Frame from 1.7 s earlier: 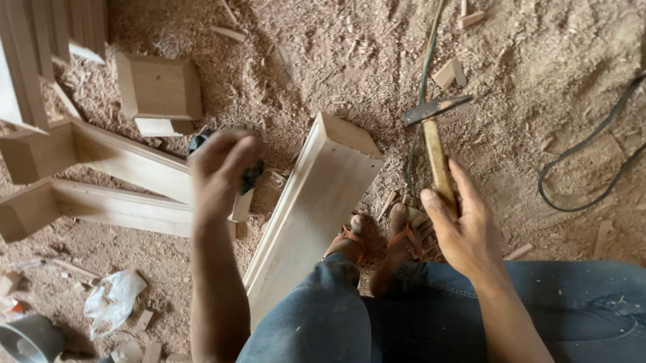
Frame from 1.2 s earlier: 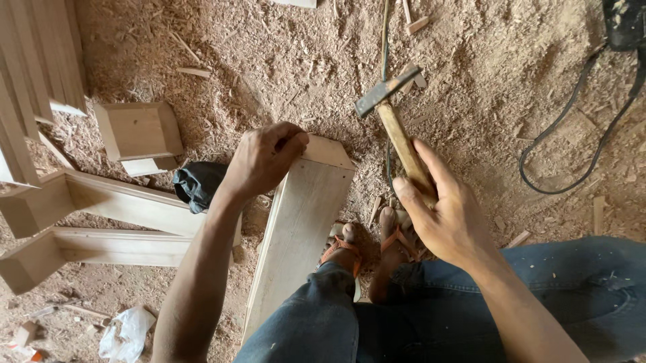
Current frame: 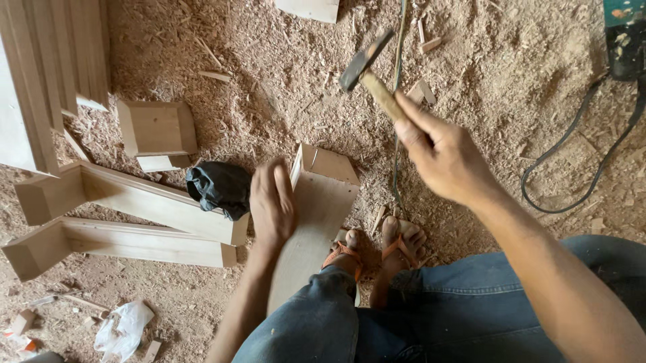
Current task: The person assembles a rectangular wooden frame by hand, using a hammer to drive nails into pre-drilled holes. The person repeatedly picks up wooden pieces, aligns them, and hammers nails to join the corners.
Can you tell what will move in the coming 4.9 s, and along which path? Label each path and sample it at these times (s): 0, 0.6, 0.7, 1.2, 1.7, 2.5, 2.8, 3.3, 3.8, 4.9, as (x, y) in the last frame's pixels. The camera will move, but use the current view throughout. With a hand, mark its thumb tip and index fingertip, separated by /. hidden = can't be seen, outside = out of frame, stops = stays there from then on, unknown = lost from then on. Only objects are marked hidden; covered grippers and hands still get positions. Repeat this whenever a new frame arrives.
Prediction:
wooden-handled hammer: (380, 93) (348, 138) (384, 75) (344, 153) (356, 130) (354, 118) (376, 71) (349, 100) (349, 150) (383, 94)
rectangular wooden frame: (308, 230) (306, 234) (307, 235) (310, 233) (308, 235) (312, 239) stops
left hand: (283, 171)/(287, 163) (280, 183)/(293, 211) (280, 183)/(294, 211) (280, 183)/(297, 211) (282, 183)/(295, 202) (315, 158)/(315, 155) (318, 161)/(315, 155) (318, 163)/(315, 157) (307, 162)/(309, 154) (274, 167)/(269, 148)
right hand: (402, 132)/(396, 99) (381, 138)/(367, 108) (391, 109)/(384, 72) (385, 136)/(370, 109) (382, 161)/(373, 127) (376, 152)/(365, 125) (381, 128)/(366, 99) (384, 121)/(358, 94) (380, 139)/(368, 118) (385, 146)/(380, 116)

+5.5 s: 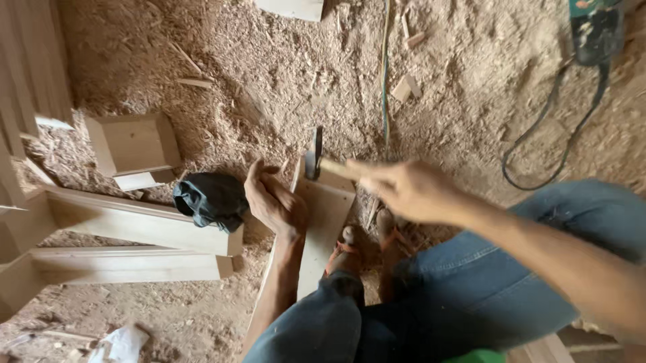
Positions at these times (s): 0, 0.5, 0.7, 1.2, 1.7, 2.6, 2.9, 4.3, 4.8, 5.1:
wooden-handled hammer: (338, 168) (352, 116) (332, 160) (345, 198) (371, 208) (380, 124) (371, 122) (376, 107) (356, 55) (324, 129)
rectangular wooden frame: (313, 240) (316, 232) (313, 238) (305, 242) (301, 247) (299, 247) (292, 247) (284, 241) (292, 229) (290, 221)
left hand: (259, 170)/(256, 154) (253, 170)/(253, 152) (254, 171)/(253, 152) (251, 170)/(252, 154) (260, 168)/(265, 155) (313, 283)/(279, 263) (282, 299)/(258, 272) (252, 277)/(250, 240) (282, 168)/(278, 171) (287, 163)/(277, 163)
right hand: (363, 174)/(347, 146) (371, 156)/(358, 124) (364, 187)/(349, 159) (388, 184)/(361, 188) (405, 194)/(386, 200) (397, 161)/(393, 121) (391, 159)/(389, 114) (397, 144)/(397, 117) (381, 100)/(373, 61) (359, 140)/(345, 114)

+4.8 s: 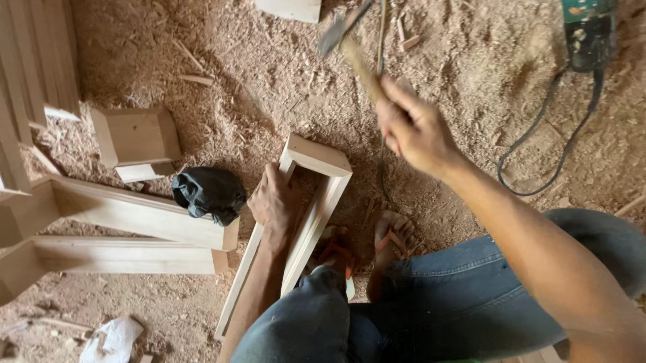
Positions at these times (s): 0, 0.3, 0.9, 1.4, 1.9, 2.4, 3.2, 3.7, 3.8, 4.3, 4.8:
wooden-handled hammer: (361, 67) (327, 133) (326, 137) (327, 135) (361, 119) (363, 110) (365, 119) (368, 120) (367, 118) (363, 109) (366, 2)
rectangular wooden frame: (288, 232) (286, 224) (284, 231) (282, 241) (271, 248) (159, 257) (268, 241) (279, 219) (282, 220) (286, 193) (286, 190)
left hand: (282, 171)/(278, 174) (287, 167)/(278, 167) (290, 168)/(282, 162) (293, 171)/(284, 165) (272, 217)/(263, 191) (159, 319)/(145, 306) (262, 282)/(268, 278) (275, 237)/(268, 236) (275, 224)/(246, 221) (274, 175)/(261, 182) (274, 154)/(258, 163)
right hand: (382, 108)/(376, 74) (360, 145)/(348, 121) (359, 146)/(348, 125) (351, 146)/(340, 136) (386, 123)/(400, 123) (382, 107)/(402, 111) (400, 120)/(410, 127) (403, 121)/(412, 137) (403, 118)/(412, 135) (402, 108)/(412, 127) (401, 36)/(386, 9)

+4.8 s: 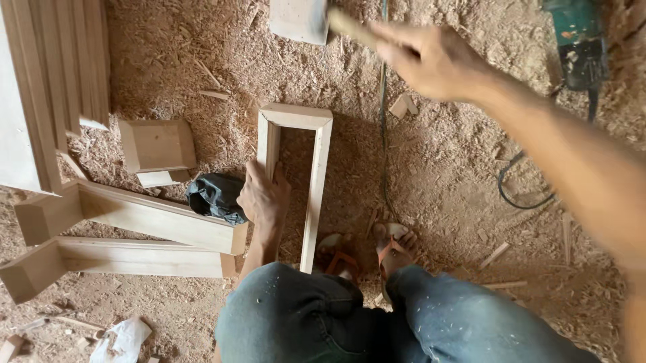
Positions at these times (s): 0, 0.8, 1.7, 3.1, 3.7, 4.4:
wooden-handled hammer: (351, 28) (292, 68) hidden (291, 83) (316, 77) (304, 86)
rectangular wooden frame: (286, 197) (289, 200) (290, 195) (287, 195) (276, 209) (244, 249)
left hand: (276, 163)/(261, 170) (273, 169)/(263, 173) (277, 165)/(265, 167) (273, 169)/(262, 169) (276, 235)/(250, 206) (276, 247)/(254, 243)
right hand: (381, 54)/(369, 34) (322, 78)/(308, 68) (327, 78)/(322, 75) (320, 98)/(309, 87) (359, 100)/(335, 65) (339, 104)/(317, 75)

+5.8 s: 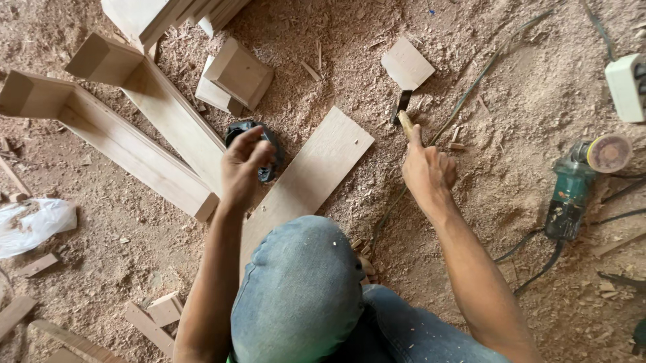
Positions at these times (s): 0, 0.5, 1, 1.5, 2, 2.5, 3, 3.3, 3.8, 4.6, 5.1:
wooden-handled hammer: (406, 121) (407, 119) (405, 115) (353, 121) (374, 145) (359, 130) (350, 125) (355, 125) (377, 130) (410, 151) (417, 149)
left hand: (265, 144)/(264, 131) (334, 116)/(334, 107) (333, 107)/(333, 105) (334, 114)/(333, 112) (310, 125)/(304, 88) (315, 129)/(312, 93) (312, 131)/(309, 100) (236, 141)/(236, 139) (250, 155)/(247, 145) (229, 144)/(225, 143) (363, 132)/(361, 122)
right hand: (414, 148)/(421, 124) (414, 147)/(421, 124) (414, 142)/(420, 124) (368, 156)/(373, 128) (370, 158)/(371, 128) (372, 158)/(375, 130) (368, 157)/(365, 130) (369, 159)/(372, 129) (381, 162)/(386, 136) (408, 182)/(420, 160) (413, 182)/(425, 158)

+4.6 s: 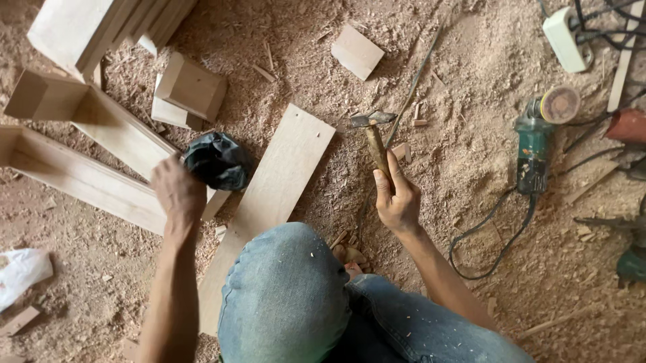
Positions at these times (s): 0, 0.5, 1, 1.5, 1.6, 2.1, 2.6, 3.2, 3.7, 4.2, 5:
wooden-handled hammer: (376, 144) (383, 142) (381, 141) (368, 142) (360, 145) (349, 140) (370, 167) (337, 150) (362, 128) (404, 146) (404, 143)
rectangular wooden frame: (262, 207) (262, 207) (262, 207) (262, 207) (262, 207) (263, 210) (262, 206) (262, 204) (262, 203) (246, 202) (260, 203)
left hand: (198, 164)/(194, 164) (328, 132)/(325, 123) (331, 125)/(331, 124) (337, 129)/(333, 125) (337, 131)/(331, 128) (303, 142)/(294, 108) (294, 133)/(289, 108) (292, 129)/(286, 107) (308, 140)/(296, 114) (241, 209)/(242, 190) (255, 238)/(246, 189)
right hand: (379, 174)/(387, 152) (384, 174)/(391, 149) (384, 173)/(391, 149) (375, 172)/(385, 146) (371, 173)/(380, 148) (366, 171)/(366, 146) (372, 180)/(371, 163) (360, 172)/(358, 147) (378, 164)/(382, 140) (423, 170)/(418, 144) (416, 163)/(422, 141)

